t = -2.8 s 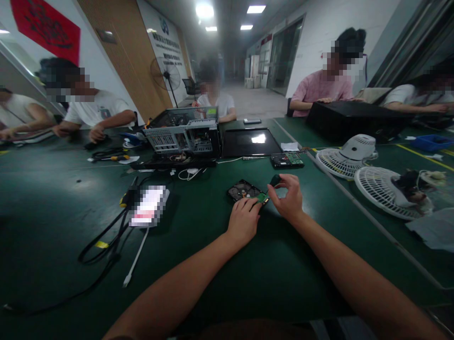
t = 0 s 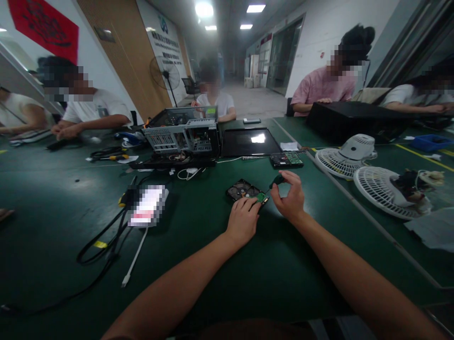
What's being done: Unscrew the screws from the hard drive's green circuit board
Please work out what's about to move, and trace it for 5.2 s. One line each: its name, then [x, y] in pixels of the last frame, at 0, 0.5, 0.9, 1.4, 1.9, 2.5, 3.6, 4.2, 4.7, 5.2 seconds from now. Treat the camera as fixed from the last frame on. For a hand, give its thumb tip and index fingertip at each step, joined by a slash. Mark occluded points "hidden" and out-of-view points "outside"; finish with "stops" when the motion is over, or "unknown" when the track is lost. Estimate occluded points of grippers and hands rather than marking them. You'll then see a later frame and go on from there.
green-handled screwdriver: [276, 182] [277, 183] [276, 182] [276, 182] [276, 183] [277, 182] [277, 181] [276, 182] [277, 181] [288, 180]
right hand: [274, 186]/[283, 174] [275, 186]/[284, 175] [274, 187]/[283, 175] [274, 186]/[284, 176] [275, 187]/[283, 174] [274, 186]/[283, 174] [275, 185]/[283, 174] [275, 186]/[284, 174] [275, 187]/[284, 173] [283, 182]/[296, 169]

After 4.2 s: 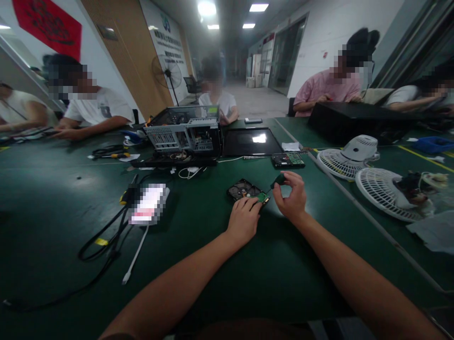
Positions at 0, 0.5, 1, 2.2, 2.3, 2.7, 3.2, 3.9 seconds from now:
green-handled screwdriver: [277, 182] [278, 181] [289, 180] [292, 189] [293, 188] [293, 188] [282, 202] [287, 195]
hard drive with green circuit board: [248, 195] [249, 194] [249, 194] [250, 195] [251, 195] [251, 196] [254, 200] [256, 201]
left hand: [259, 214]/[265, 203] [258, 214]/[265, 203] [259, 215]/[265, 203] [260, 207]/[247, 192] [251, 198]/[240, 188] [242, 193]/[233, 184] [256, 204]/[251, 193] [261, 211]/[256, 195]
right hand: [276, 186]/[285, 174] [276, 187]/[285, 173] [285, 182]/[298, 169] [288, 186]/[288, 184] [290, 187]/[289, 185] [289, 188]/[289, 187] [270, 202]/[269, 203] [275, 195]/[275, 196]

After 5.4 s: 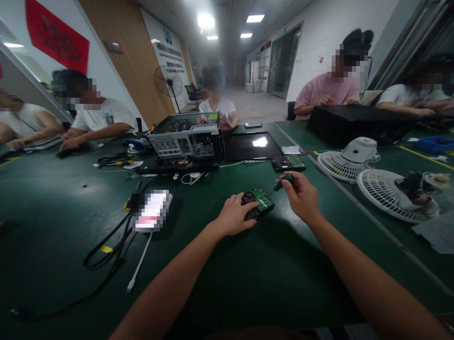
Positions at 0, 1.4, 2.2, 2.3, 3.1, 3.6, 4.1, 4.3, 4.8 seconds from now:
right hand: [283, 181]/[284, 173] [276, 190]/[277, 176] stops

